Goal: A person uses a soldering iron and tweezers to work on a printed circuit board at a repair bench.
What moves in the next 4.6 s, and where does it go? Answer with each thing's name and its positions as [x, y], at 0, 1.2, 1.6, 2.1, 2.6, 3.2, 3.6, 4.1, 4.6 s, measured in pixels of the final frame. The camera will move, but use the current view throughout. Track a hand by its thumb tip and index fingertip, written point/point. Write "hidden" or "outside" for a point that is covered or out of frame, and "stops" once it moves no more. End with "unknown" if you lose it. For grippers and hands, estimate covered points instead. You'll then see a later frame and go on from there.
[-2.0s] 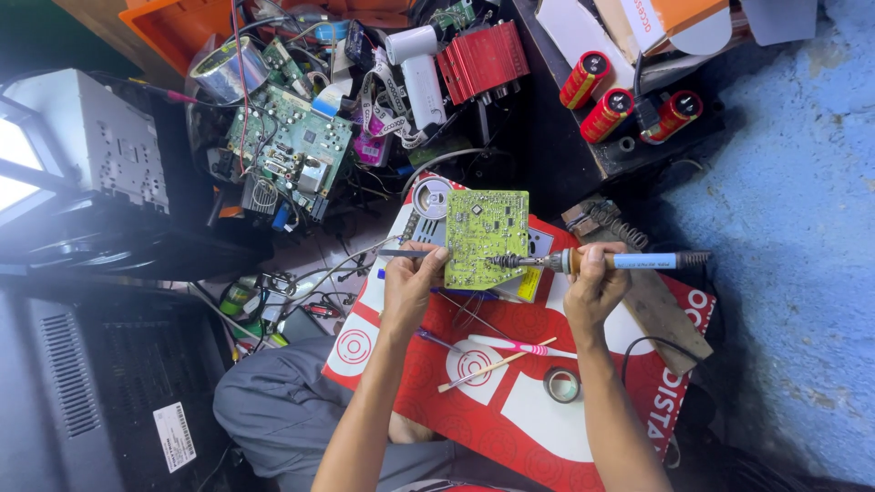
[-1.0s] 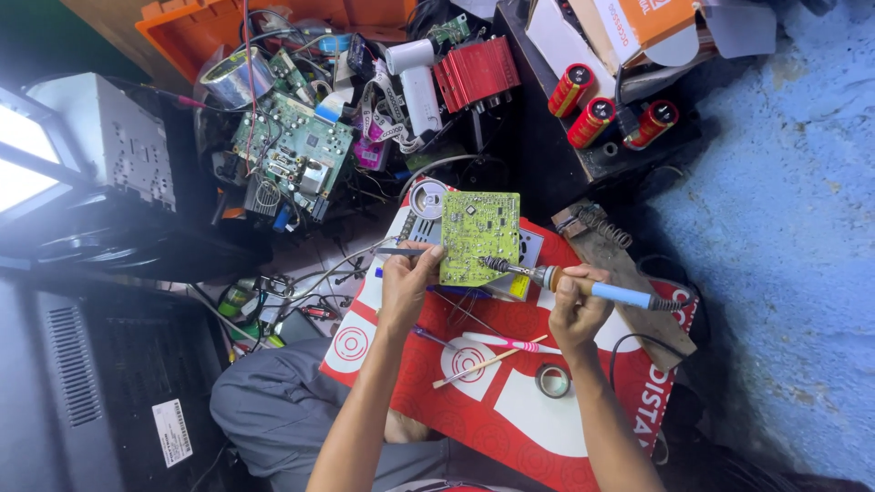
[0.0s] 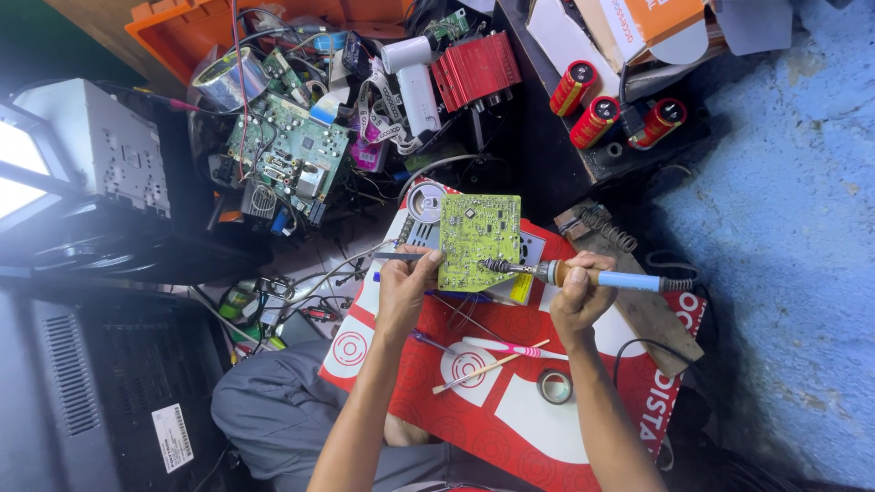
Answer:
blue-handled soldering iron: [576, 275] [576, 274] [574, 272] [574, 272] [575, 268] [580, 268] [578, 267] [585, 250] [585, 248]
black tweezers: [402, 256] [401, 256] [401, 256] [401, 255] [403, 254] [407, 247] stops
left hand: [440, 250]/[438, 253] [440, 251]/[438, 254] [441, 250]/[439, 253] [443, 248]/[441, 251] [441, 249]/[439, 252] [445, 242]/[442, 249] [431, 234]/[433, 241] stops
right hand: [577, 268]/[568, 273] [577, 264]/[572, 265] [577, 262]/[573, 262] [573, 259]/[570, 264] [571, 256]/[567, 262] [582, 255]/[578, 261] [581, 255]/[578, 259] [591, 234]/[584, 243] [589, 236]/[584, 244]

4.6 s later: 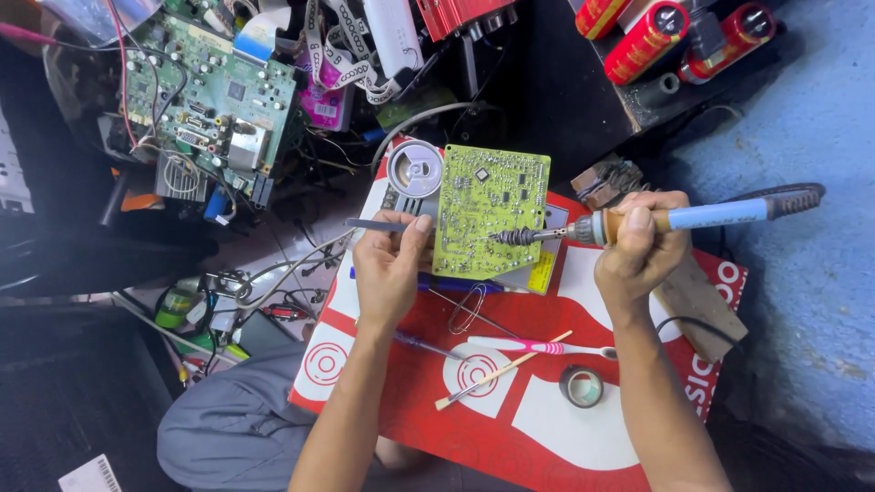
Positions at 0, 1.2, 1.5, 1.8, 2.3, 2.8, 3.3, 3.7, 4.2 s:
blue-handled soldering iron: [632, 224] [628, 193] [625, 195] [625, 196] [624, 197] [625, 200] [625, 204] [625, 217] [624, 217]
right hand: [640, 208]/[628, 217] [621, 188]/[619, 184] [616, 192]/[613, 189] [615, 191]/[612, 189] [608, 194]/[608, 191] [606, 200]/[606, 197] [608, 199]/[614, 196] [607, 213]/[620, 207] [606, 213]/[618, 209]

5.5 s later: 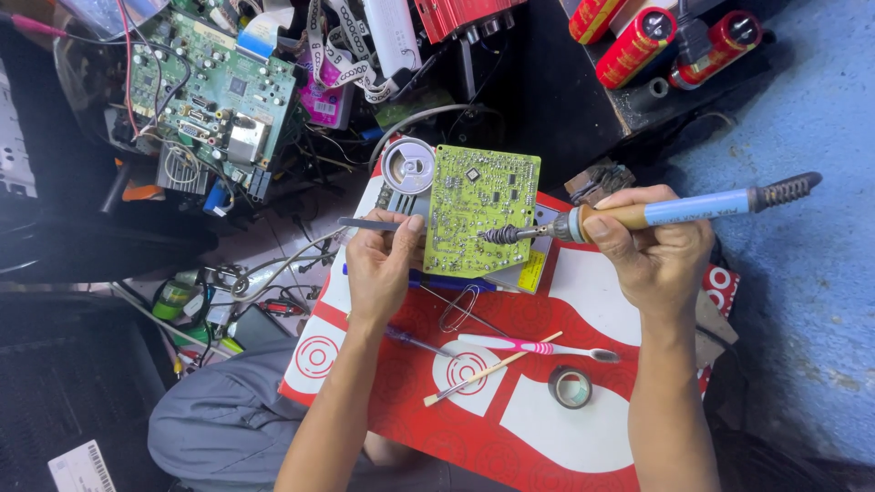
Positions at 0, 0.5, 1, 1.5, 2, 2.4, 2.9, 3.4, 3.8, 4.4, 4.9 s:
blue-handled soldering iron: [611, 220] [612, 219] [611, 218] [611, 218] [613, 216] [612, 217] [613, 212] [611, 218] [609, 266] [621, 310] [616, 301]
right hand: [593, 215]/[604, 213] [594, 214]/[606, 211] [595, 213]/[604, 213] [593, 209]/[605, 210] [594, 209]/[606, 209] [591, 207]/[604, 206] [597, 201]/[603, 204] [591, 211]/[603, 210] [589, 259]/[600, 254] [605, 305]/[620, 294] [606, 288]/[609, 281]

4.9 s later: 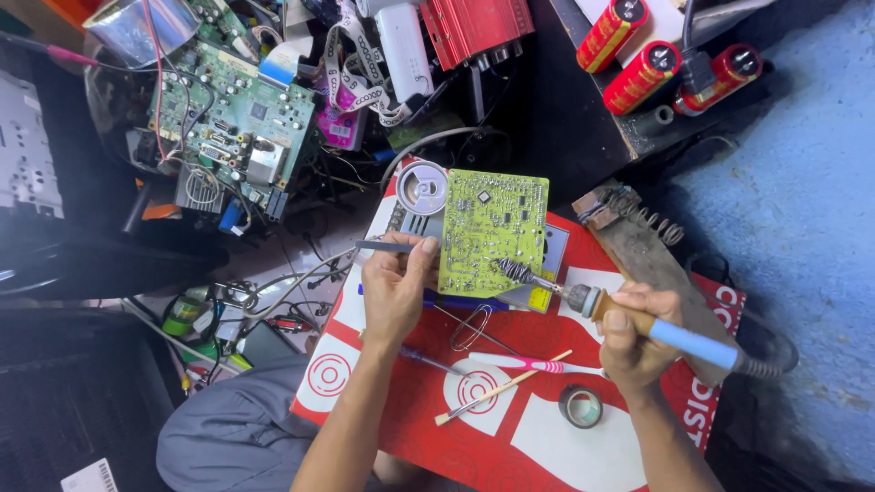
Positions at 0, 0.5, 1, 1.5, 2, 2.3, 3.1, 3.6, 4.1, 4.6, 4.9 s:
blue-handled soldering iron: [626, 318] [615, 333] [611, 341] [615, 336] [623, 318] [624, 316] [611, 339] [610, 339] [612, 339] [615, 332] [601, 354]
right hand: [616, 306]/[619, 299] [596, 332]/[598, 321] [595, 351]/[598, 335] [597, 338]/[604, 334] [601, 315]/[618, 310] [604, 311]/[618, 306] [592, 336]/[614, 336] [590, 338]/[611, 335] [592, 338]/[611, 339] [598, 328]/[618, 324] [578, 354]/[598, 350]

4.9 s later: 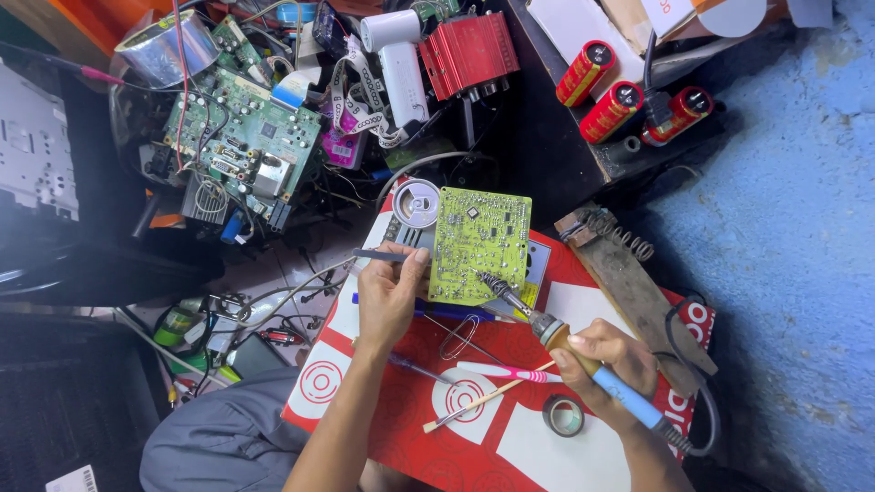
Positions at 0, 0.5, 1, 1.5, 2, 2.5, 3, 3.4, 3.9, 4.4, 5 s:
blue-handled soldering iron: [578, 355] [574, 358] [573, 359] [574, 359] [573, 358] [568, 355] [570, 364] [572, 366] [568, 365] [563, 368] [561, 370]
right hand: [557, 357]/[575, 352] [551, 361]/[568, 354] [551, 360]/[570, 355] [550, 359]/[570, 354] [549, 360]/[569, 355] [547, 353]/[567, 352] [552, 360]/[571, 361] [552, 363]/[571, 362] [543, 366]/[563, 359] [539, 366]/[561, 366] [542, 372]/[548, 366]

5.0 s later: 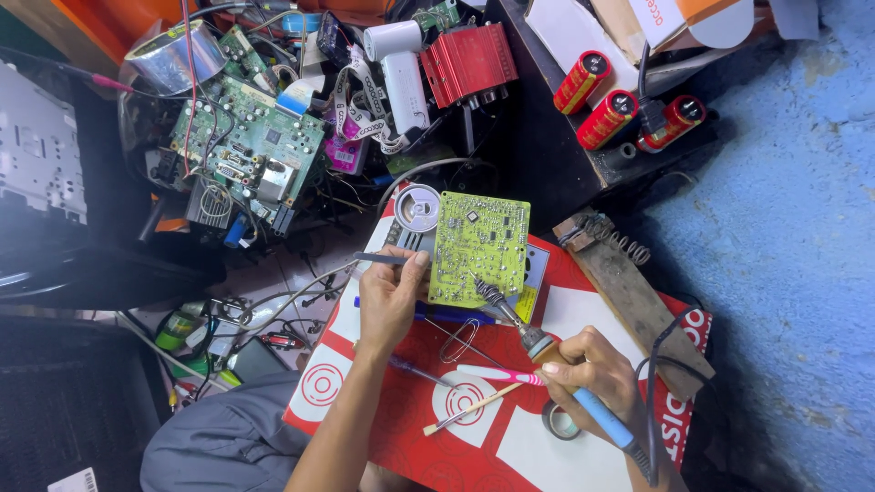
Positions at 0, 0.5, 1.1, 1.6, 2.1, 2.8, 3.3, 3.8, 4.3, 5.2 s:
blue-handled soldering iron: [561, 372] [564, 369] [562, 363] [567, 369] [562, 375] [559, 377] [557, 375] [565, 364] [608, 281] [587, 273]
right hand: [541, 375]/[547, 368] [539, 369]/[559, 363] [546, 361]/[563, 362] [549, 364]/[570, 369] [544, 370]/[560, 372] [541, 372]/[559, 373] [536, 373]/[556, 373] [546, 364]/[568, 367] [612, 265]/[603, 267] [590, 253]/[582, 272]

